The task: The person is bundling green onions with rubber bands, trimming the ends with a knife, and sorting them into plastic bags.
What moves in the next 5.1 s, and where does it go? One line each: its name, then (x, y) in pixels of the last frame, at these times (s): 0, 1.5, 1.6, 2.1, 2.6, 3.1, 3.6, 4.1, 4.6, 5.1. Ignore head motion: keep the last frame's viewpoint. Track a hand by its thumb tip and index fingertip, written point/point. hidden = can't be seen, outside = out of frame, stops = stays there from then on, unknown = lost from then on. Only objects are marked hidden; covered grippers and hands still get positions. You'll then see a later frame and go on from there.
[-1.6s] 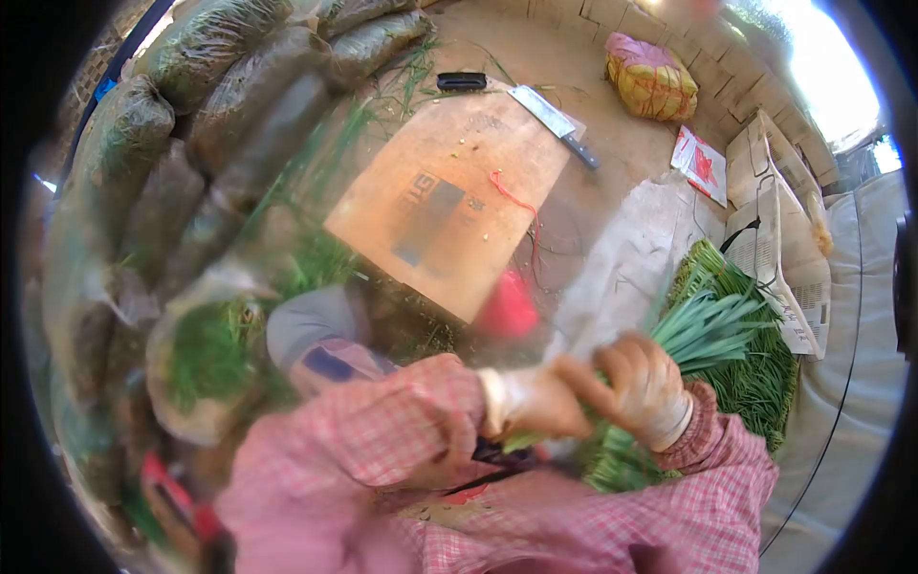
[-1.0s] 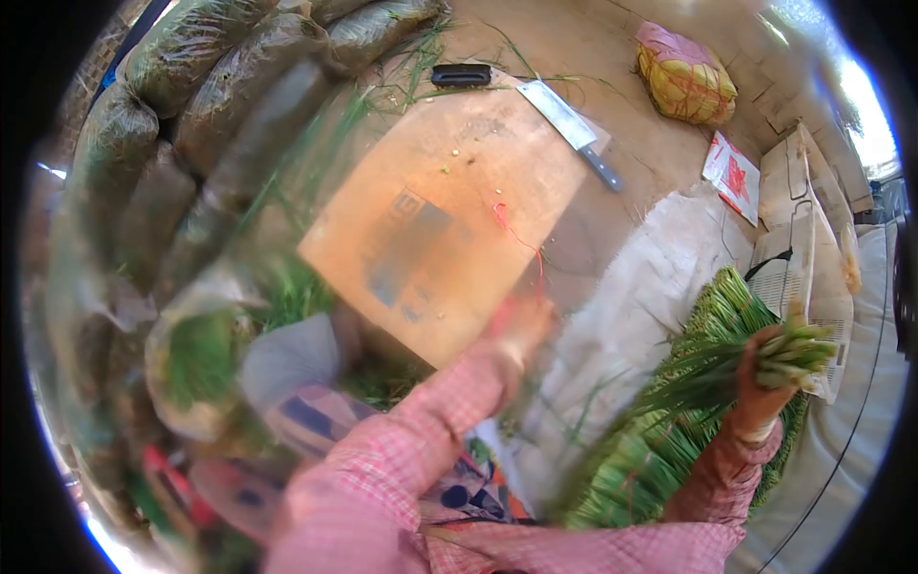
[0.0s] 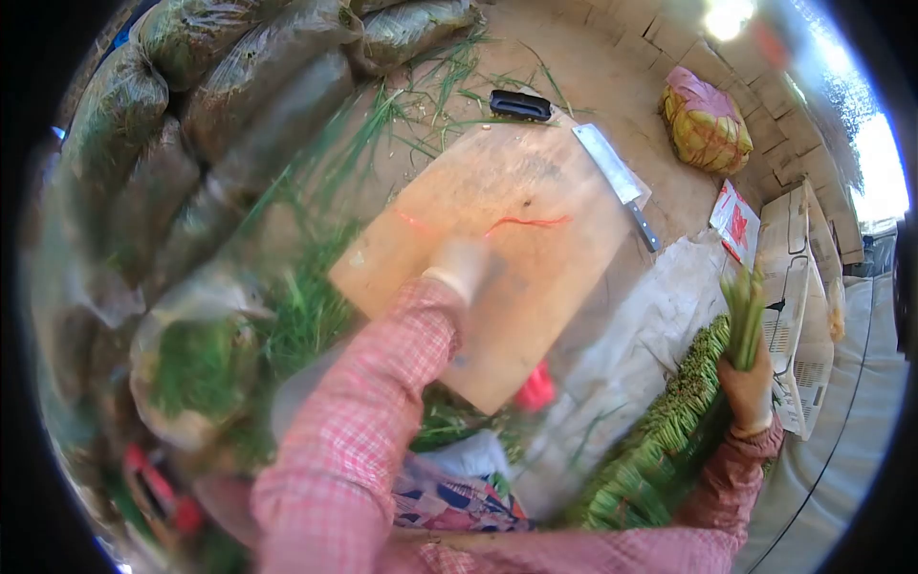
open clear plastic bag of green onions: (198, 362) (202, 361) (204, 354) (231, 340) (210, 346) (212, 330) stops
leafy bunch of green onions: hidden hidden hidden (184, 350) (168, 369) (179, 411) (165, 418) (176, 417) (174, 434) (159, 405)
left hand: (479, 247)/(478, 243) (147, 405)/(151, 401) (137, 396)/(137, 394) (139, 372)/(143, 368) (135, 408)/(139, 399) (186, 437)/(193, 448) (171, 437)/(183, 436) (185, 426)/(193, 438) (181, 448)/(188, 435) (187, 446)/(196, 450)
right hand: (729, 354)/(741, 317) (151, 344)/(165, 339) (142, 328)/(150, 317) (185, 332)/(172, 321) (180, 349)/(164, 341) (193, 382)/(180, 384) (148, 410)/(144, 388) (160, 414)/(159, 400) (186, 440)/(164, 442) (151, 405)/(143, 400)

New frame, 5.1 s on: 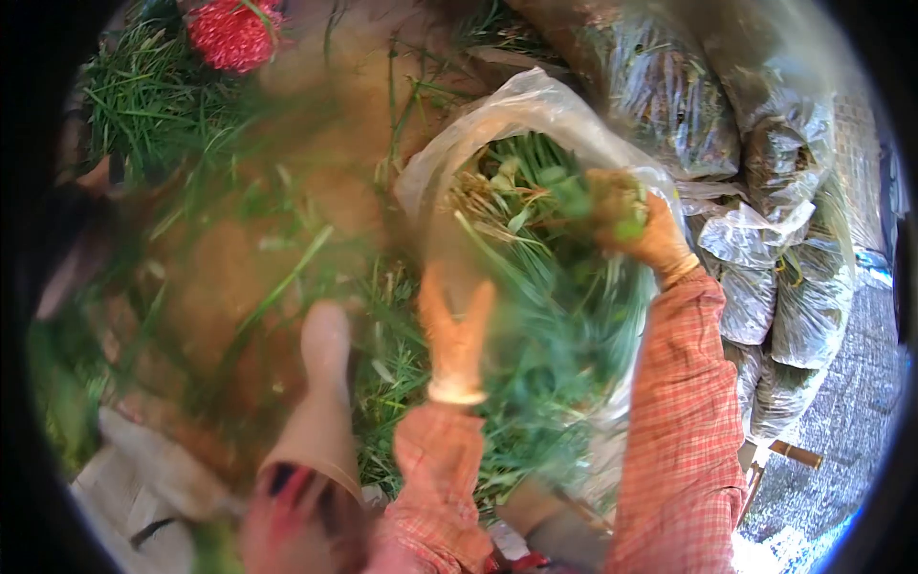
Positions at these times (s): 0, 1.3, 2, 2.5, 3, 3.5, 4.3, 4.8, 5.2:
open clear plastic bag of green onions: (538, 208) (538, 208) (538, 208) (538, 208) (567, 288) (673, 525) stops
leafy bunch of green onions: (588, 258) (744, 494) (540, 563) (526, 530) (471, 548) (439, 569) outside outside outside
left hand: (483, 292)/(443, 266) (574, 480)/(571, 454) outside outside outside outside outside outside outside
right hand: (599, 235)/(601, 181) (780, 495)/(807, 485) outside (604, 398)/(602, 396) (625, 409)/(621, 415) (513, 449)/(494, 453) outside outside outside

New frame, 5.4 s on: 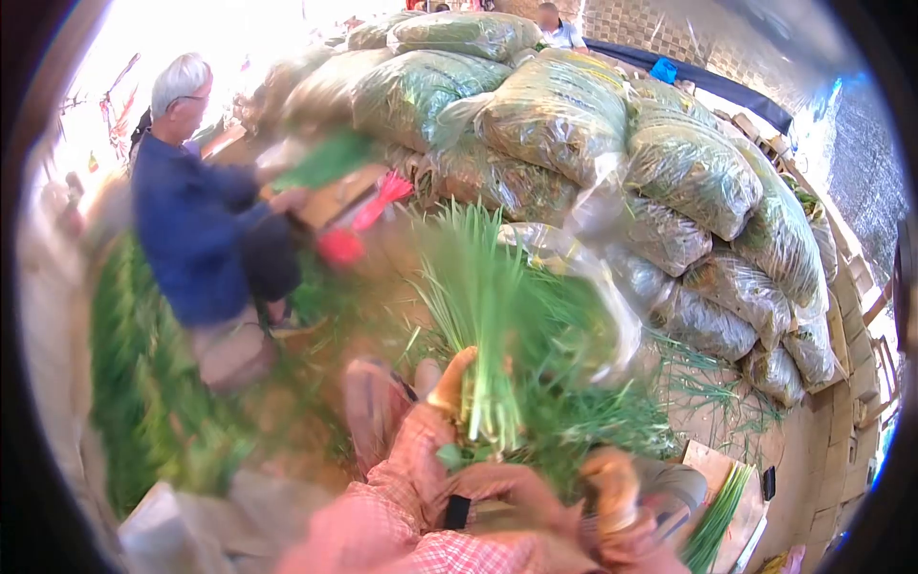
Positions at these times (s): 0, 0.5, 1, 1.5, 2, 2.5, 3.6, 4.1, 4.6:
leafy bunch of green onions: (480, 323) (585, 343) (640, 302) (562, 385) (549, 395) (588, 356) (473, 431) (422, 458) (419, 466)
left hand: (471, 347)/(502, 347) (561, 424)/(570, 402) (613, 401)/(618, 357) (565, 404)/(565, 381) (552, 421)/(558, 393) (500, 423)/(517, 412) (440, 483)/(443, 482) (351, 541)/(353, 520) (340, 544)/(348, 524)
right hand: (574, 489)/(584, 470) (596, 348)/(578, 331) (620, 330)/(622, 301) (533, 409)/(542, 385) (549, 387)/(561, 365) (585, 336)/(588, 320) (526, 393)/(509, 396) (632, 368)/(624, 370) (556, 398)/(555, 386)

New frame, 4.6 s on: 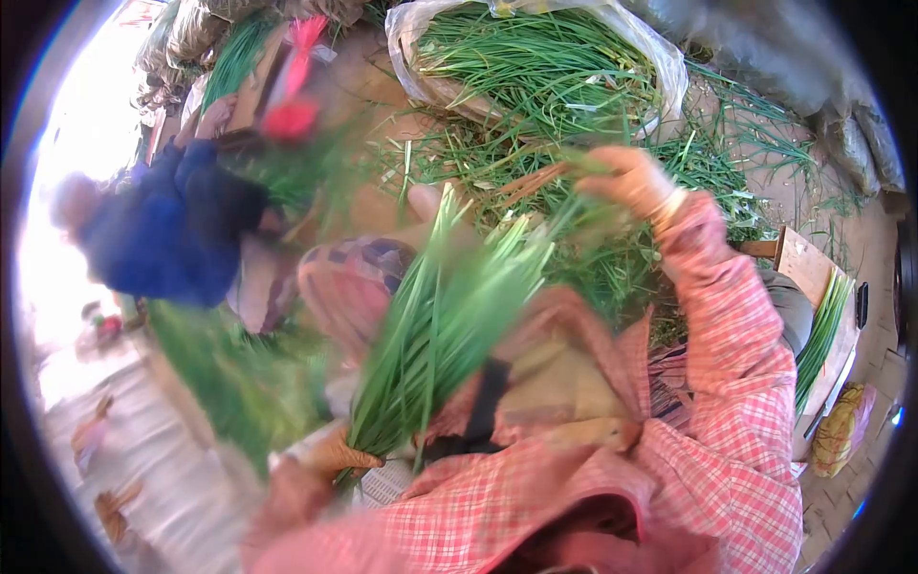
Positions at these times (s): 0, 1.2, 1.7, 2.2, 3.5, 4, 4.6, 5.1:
leafy bunch of green onions: (438, 330) (464, 324) (455, 320) (458, 317) (474, 324) (471, 333) (470, 327) (475, 324)
left hand: (376, 469)/(385, 435) (425, 462)/(425, 433) (425, 460)/(423, 423) (425, 455)/(426, 419) (422, 452)/(424, 423) (423, 453)/(423, 422) (432, 451)/(428, 428) (434, 450)/(425, 431)
right hand: (580, 189)/(575, 168) (582, 147)/(571, 141) (536, 199)/(538, 190) (551, 212)/(552, 193) (722, 152)/(733, 150) (557, 257)/(562, 242) (568, 281)/(568, 264) (703, 208)/(715, 201)

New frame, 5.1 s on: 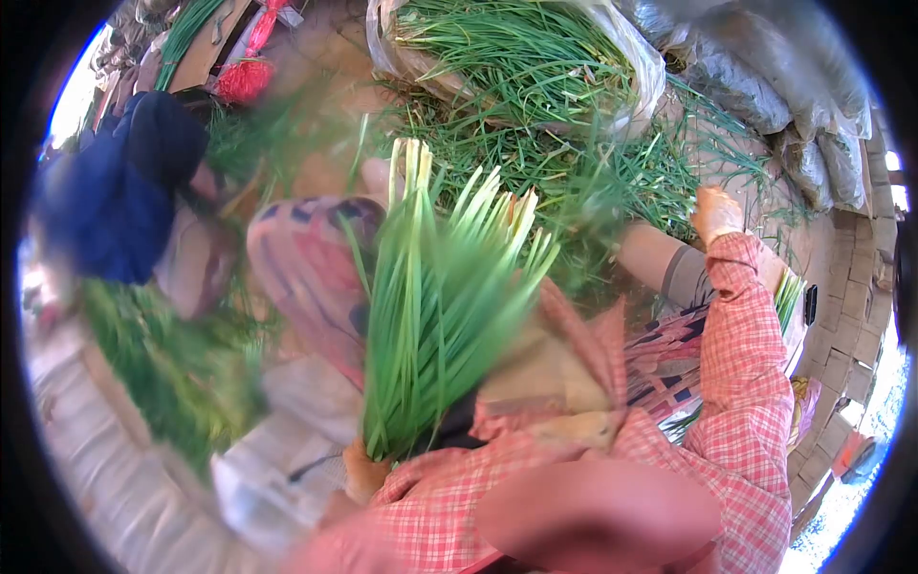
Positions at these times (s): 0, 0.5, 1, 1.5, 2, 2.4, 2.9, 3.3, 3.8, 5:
left hand: (398, 447)/(387, 427) (399, 443)/(386, 420) (399, 441)/(385, 417) (396, 439)/(386, 415) (394, 438)/(385, 417) (398, 435)/(389, 412) (392, 437)/(388, 420) (396, 438)/(390, 418) (395, 436)/(391, 419) (393, 438)/(378, 409)
right hand: (677, 203)/(688, 198) (554, 241)/(562, 232) (613, 467)/(594, 464) (539, 216)/(546, 184) (560, 251)/(554, 246) (701, 179)/(713, 153) (568, 139)/(573, 129) (608, 117)/(608, 111) (496, 185)/(510, 195) (586, 133)/(594, 134)

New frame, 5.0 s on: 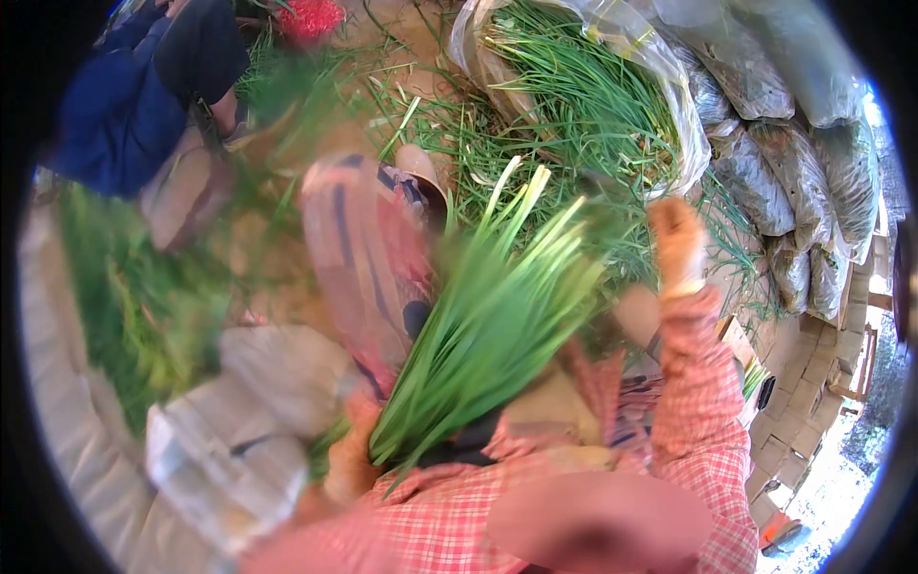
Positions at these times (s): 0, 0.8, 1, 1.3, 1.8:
right hand: (657, 208)/(660, 210) (624, 160)/(627, 155) (555, 207)/(548, 196) (559, 209)/(550, 177) (563, 202)/(557, 193)

